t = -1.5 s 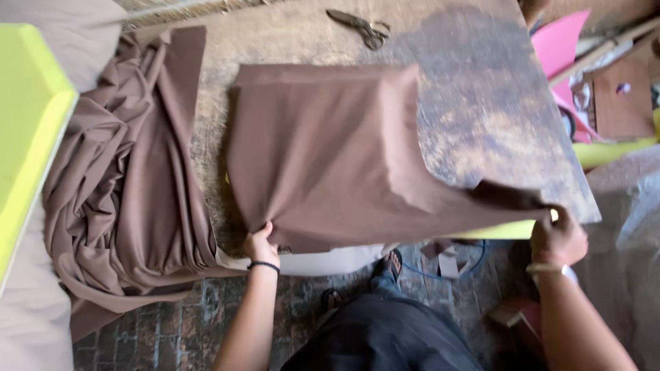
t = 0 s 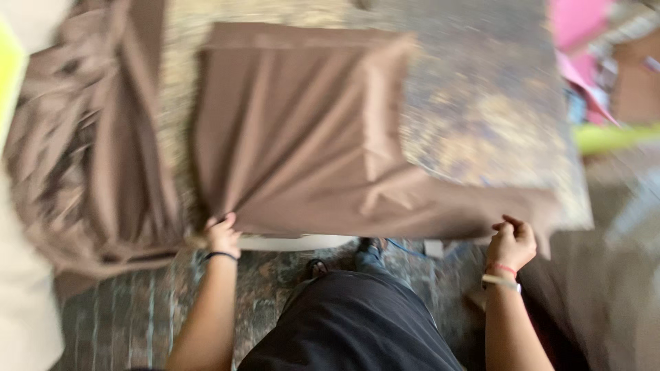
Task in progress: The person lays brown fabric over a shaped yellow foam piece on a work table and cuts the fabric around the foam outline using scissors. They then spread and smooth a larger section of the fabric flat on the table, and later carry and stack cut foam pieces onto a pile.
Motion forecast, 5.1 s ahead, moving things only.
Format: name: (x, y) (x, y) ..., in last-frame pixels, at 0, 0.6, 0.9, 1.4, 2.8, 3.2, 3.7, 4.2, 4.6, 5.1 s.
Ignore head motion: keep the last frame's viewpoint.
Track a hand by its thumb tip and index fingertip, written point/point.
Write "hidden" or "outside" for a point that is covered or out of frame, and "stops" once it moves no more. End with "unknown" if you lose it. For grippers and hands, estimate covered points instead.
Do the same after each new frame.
cut brown fabric piece: (315, 144) (321, 134) (317, 141) (307, 153) (309, 132) (307, 132) (311, 130) (307, 144) (310, 159) (316, 161)
left hand: (233, 208)/(224, 206) (208, 155)/(212, 158) (216, 149)/(218, 143) (216, 86)/(217, 91) (216, 40)/(207, 43) (202, 117)/(202, 128) (206, 159)/(201, 167) (212, 158)/(199, 145) (291, 152)/(282, 118) (361, 232)/(367, 196)
right hand: (504, 226)/(500, 217) (343, 169)/(343, 164) (339, 170)/(342, 165) (406, 107)/(419, 102) (410, 38)/(417, 39) (302, 86)/(310, 61) (248, 119)/(247, 93) (276, 220)/(277, 194) (366, 249)/(379, 245) (431, 241)/(426, 240)

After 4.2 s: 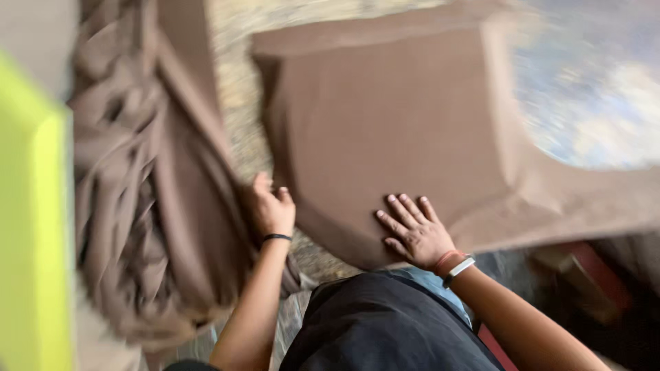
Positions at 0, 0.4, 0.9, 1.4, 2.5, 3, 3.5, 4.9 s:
cut brown fabric piece: (402, 144) (408, 161) (418, 162) (436, 157) (422, 145) (408, 134) (405, 130) (418, 131)
left hand: (286, 181)/(266, 169) (383, 157)/(367, 119) (480, 231)/(479, 190) (508, 206)/(505, 167) (471, 215)/(464, 182) (347, 167)/(315, 148) (343, 154)/(315, 127) (317, 198)/(294, 193)
right hand: (385, 239)/(378, 209) (488, 248)/(501, 241) (563, 226)/(546, 223) (556, 230)/(549, 234) (598, 184)/(606, 182) (446, 156)/(452, 120) (349, 55)/(355, 31) (370, 257)/(351, 236)

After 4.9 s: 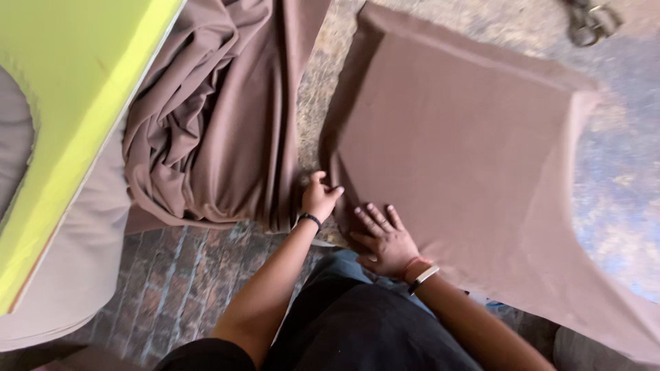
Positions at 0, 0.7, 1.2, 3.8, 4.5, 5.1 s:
cut brown fabric piece: (464, 175) (462, 188) (487, 195) outside outside outside
left hand: (342, 185)/(325, 171) (405, 222)/(416, 200) (450, 239)/(460, 212) outside outside outside
right hand: (361, 259)/(354, 232) (505, 290)/(520, 276) (603, 331)/(636, 325) unknown

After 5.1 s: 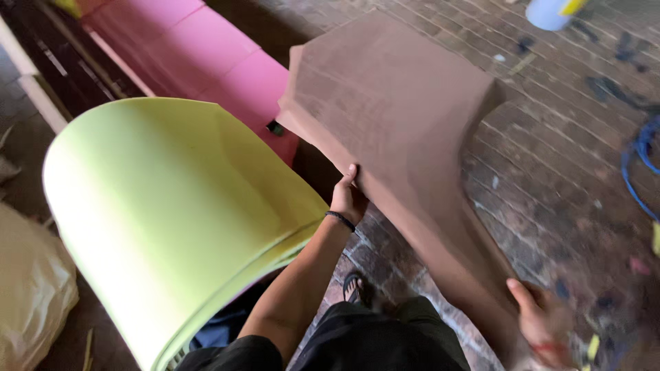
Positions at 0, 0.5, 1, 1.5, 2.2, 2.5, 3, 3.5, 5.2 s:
cut brown fabric piece: (397, 134) (322, 82) (300, 95) (312, 84) hidden hidden hidden hidden hidden
left hand: (354, 171)/(361, 170) (329, 198)/(332, 196) (341, 190)/(344, 190) (353, 169)/(358, 169) (461, 348)/(467, 357) outside outside outside unknown
right hand: (513, 281)/(515, 286) (395, 139)/(406, 154) (355, 166)/(367, 171) (379, 152)/(375, 156) outside outside outside outside outside

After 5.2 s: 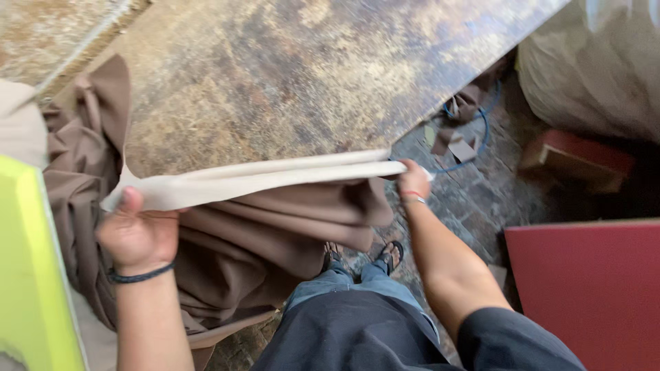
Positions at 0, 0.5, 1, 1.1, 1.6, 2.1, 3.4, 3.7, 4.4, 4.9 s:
large brown fabric sheet: (237, 237) (287, 152) (306, 76) (307, 86) (303, 82) (322, 77) (254, 165) (250, 162) (205, 103) (238, 104)
left hand: (125, 194)/(149, 168) (190, 82)/(203, 87) (200, 29)/(206, 32) (230, 54)/(230, 51) (411, 91)/(397, 67) (417, 90)/(412, 76) (178, 206)/(134, 205) (117, 184)/(113, 181) (223, 132)/(200, 112) (209, 197)/(217, 172)
right hand: (403, 166)/(398, 155) outside outside outside (503, 77)/(514, 71) outside (234, 86)/(218, 61) (240, 60)/(242, 51) (319, 40)/(327, 30) (430, 50)/(456, 45)

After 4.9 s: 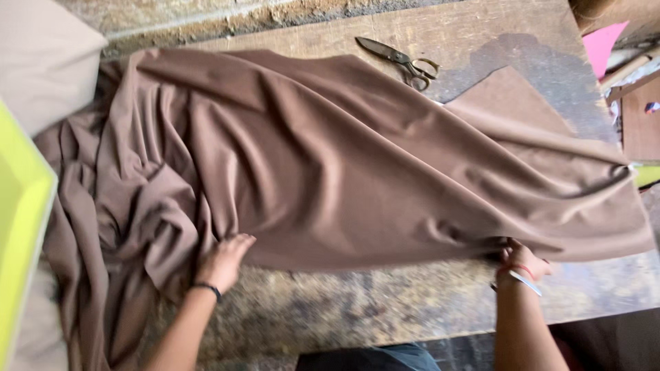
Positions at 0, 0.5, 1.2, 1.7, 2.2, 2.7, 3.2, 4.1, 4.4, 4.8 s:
large brown fabric sheet: (309, 175) (312, 227) (396, 232) (452, 220) (479, 210) (491, 221) (406, 197) (306, 209) (302, 208) (301, 205)
left hand: (232, 258)/(253, 236) (175, 340)/(173, 346) (463, 153)/(463, 140) (480, 103)/(473, 84) (547, 76)/(541, 69) (558, 131)/(559, 98) (391, 236)/(375, 215) (267, 142)/(246, 110) (262, 120)/(258, 120) (260, 99)/(266, 94)
right hand: (516, 239)/(542, 249) (488, 294)/(494, 296) (645, 265)/(659, 267) (628, 257)/(622, 253) (659, 316)/outside outside (466, 211)/(462, 201) (337, 211)/(349, 157) (340, 215)/(355, 159) (344, 214)/(357, 159)

